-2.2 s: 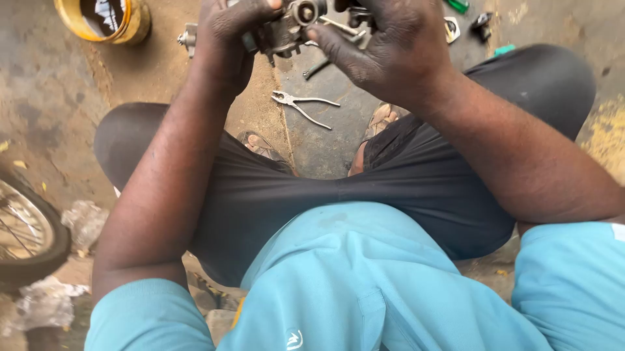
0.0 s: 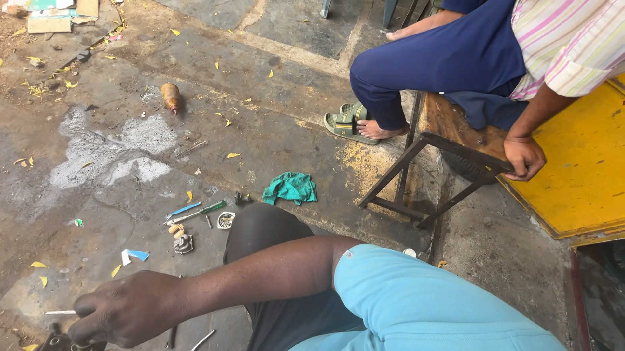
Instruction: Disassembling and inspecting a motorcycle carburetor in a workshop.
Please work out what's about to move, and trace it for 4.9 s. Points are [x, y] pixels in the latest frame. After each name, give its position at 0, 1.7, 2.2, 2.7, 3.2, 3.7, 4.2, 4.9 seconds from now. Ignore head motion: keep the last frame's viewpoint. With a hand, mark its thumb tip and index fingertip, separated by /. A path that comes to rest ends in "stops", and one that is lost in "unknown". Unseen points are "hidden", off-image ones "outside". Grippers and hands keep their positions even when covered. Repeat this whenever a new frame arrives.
round metal throttle lever: hidden hidden hidden hidden [61, 256] [50, 302] [50, 343] outside

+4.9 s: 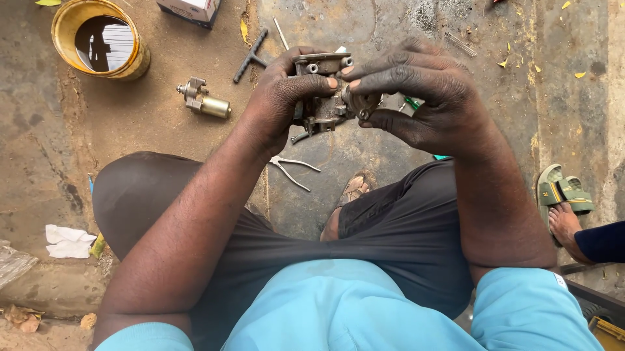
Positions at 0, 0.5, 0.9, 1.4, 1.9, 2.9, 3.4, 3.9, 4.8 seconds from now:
metal carburetor body: [322, 92] [321, 94] [321, 88] [309, 59] [307, 57] [302, 55] [302, 52] [319, 79] [340, 103]
round metal throttle lever: [362, 99] [358, 103] [361, 96] [359, 77] [364, 77] [357, 72] [358, 71] [351, 78] [345, 62]
left hand: [331, 84]/[327, 56] [329, 87]/[331, 58] [331, 84]/[327, 54] [334, 73]/[290, 29] [333, 74]/[285, 28] [327, 67]/[285, 22] [330, 66]/[283, 26] [319, 74]/[309, 41] [318, 61]/[363, 72]
right hand: [360, 128]/[357, 93] [360, 129]/[349, 99] [349, 114]/[354, 83] [339, 95]/[358, 54] [340, 95]/[370, 58] [345, 93]/[361, 53] [343, 94]/[359, 56] [349, 120]/[357, 53] [372, 102]/[374, 49]

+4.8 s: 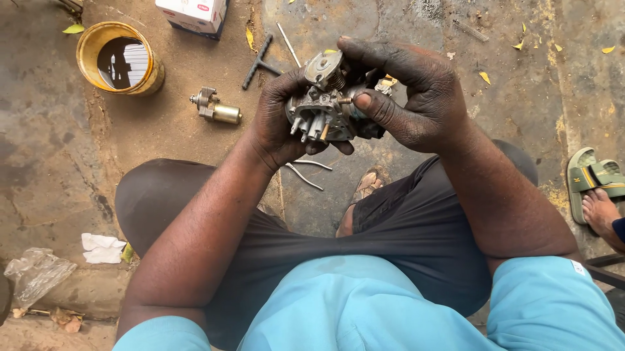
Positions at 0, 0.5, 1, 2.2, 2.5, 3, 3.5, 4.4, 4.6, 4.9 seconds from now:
metal carburetor body: [327, 105] [338, 105] [308, 62] [324, 53] [326, 55] [326, 52] [329, 55] [303, 47] [308, 48] [313, 53]
round metal throttle lever: [324, 66] [347, 61] [358, 43] [370, 22] [370, 25] [371, 36] [371, 43] [381, 43] [383, 47] [391, 41]
left hand: [303, 68]/[352, 73] [320, 64]/[352, 83] [337, 75]/[294, 54] [351, 79]/[308, 40] [354, 83]/[311, 44] [355, 88]/[307, 40] [358, 91]/[317, 44] [313, 74]/[280, 27] [317, 77]/[287, 30] [321, 80]/[295, 34]
right hand: [354, 101]/[351, 51] [367, 81]/[361, 43] [371, 62]/[359, 29] [375, 49]/[368, 22] [378, 43]/[366, 30] [360, 58]/[375, 42] [360, 70]/[379, 53] [366, 66]/[389, 20] [369, 73]/[381, 34] [398, 65]/[390, 15]

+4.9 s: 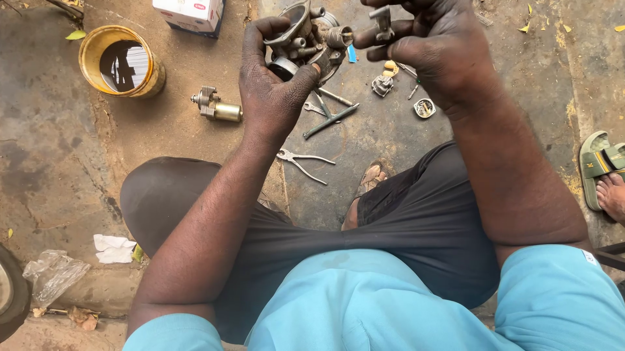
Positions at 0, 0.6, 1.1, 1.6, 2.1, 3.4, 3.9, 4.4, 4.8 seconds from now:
round metal throttle lever: [382, 24] [361, 45] [361, 51] [359, 56] [358, 40] [343, 39] [342, 48] [348, 38] [346, 41]
left hand: [315, 71]/[286, 25] [314, 73]/[287, 24] [318, 76]/[294, 29] [320, 75]/[298, 31] [315, 71]/[290, 33] [326, 68]/[280, 33] [311, 61]/[278, 35] [317, 58]/[286, 32] [317, 62]/[286, 37]
right hand: [392, 49]/outside [355, 61]/[351, 24] [360, 63]/[356, 38] [351, 71]/[349, 41] [350, 64]/[364, 25] [336, 62]/[355, 26] [337, 78]/[345, 27] [348, 62]/[352, 19] [345, 64]/[352, 22]

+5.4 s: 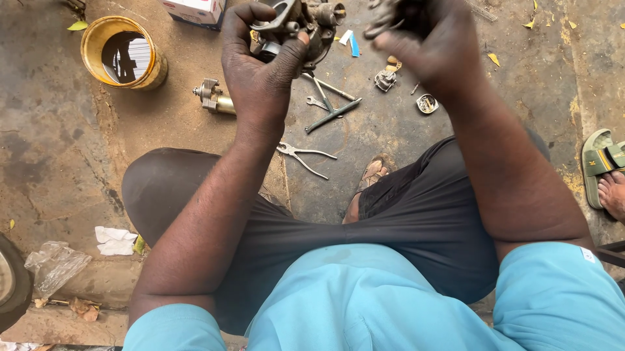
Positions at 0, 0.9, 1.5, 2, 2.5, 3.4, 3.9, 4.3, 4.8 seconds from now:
metal carburetor body: [295, 29] [335, 32] [332, 79] [324, 91] [328, 88] [317, 76] [321, 71] stops
round metal throttle lever: [384, 17] hidden hidden hidden hidden hidden hidden hidden [409, 20]
left hand: [306, 40]/[275, 17] [347, 74]/[321, 38] [330, 71]/[307, 23] [305, 85]/[311, 42] [331, 96]/[340, 47] [338, 78]/[323, 31] [337, 69]/[320, 25] [342, 68]/[325, 28] [343, 70]/[325, 29]
right hand: [383, 38]/[387, 17] [380, 6]/[381, 2] [351, 63]/[344, 32] [332, 91]/[330, 65] [345, 99]/[340, 71] [338, 53]/[353, 50] [354, 47]/[364, 51] [364, 51]/[371, 53] [392, 32]/[385, 16]

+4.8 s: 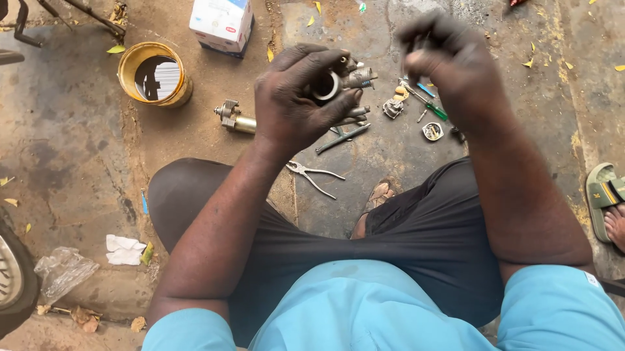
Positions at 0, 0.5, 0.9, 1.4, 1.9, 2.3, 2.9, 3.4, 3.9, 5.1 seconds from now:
metal carburetor body: [337, 90] [337, 103] [338, 109] [336, 114] [334, 126] [333, 126] [332, 125] [334, 120] [334, 119] [325, 105]
round metal throttle lever: [420, 51] [395, 59] [378, 69] [375, 80] [375, 101] [373, 103] [366, 92] [367, 84] [361, 88] [364, 82]
left hand: [358, 92]/[343, 55] [354, 102]/[342, 64] [351, 100]/[340, 64] [351, 98]/[345, 68] [353, 113]/[352, 85] [351, 113]/[353, 89] [351, 113]/[351, 85] [351, 105]/[353, 66] [350, 88]/[350, 66] [304, 48]/[326, 56]
right hand: [404, 61]/[398, 47] [398, 68]/[394, 31] [381, 85]/[381, 55] [369, 94]/[372, 70] [370, 127]/[365, 85] [372, 124]/[364, 92] [351, 124]/[365, 78] [355, 114]/[371, 73] [356, 127]/[365, 82] [353, 116]/[360, 62]

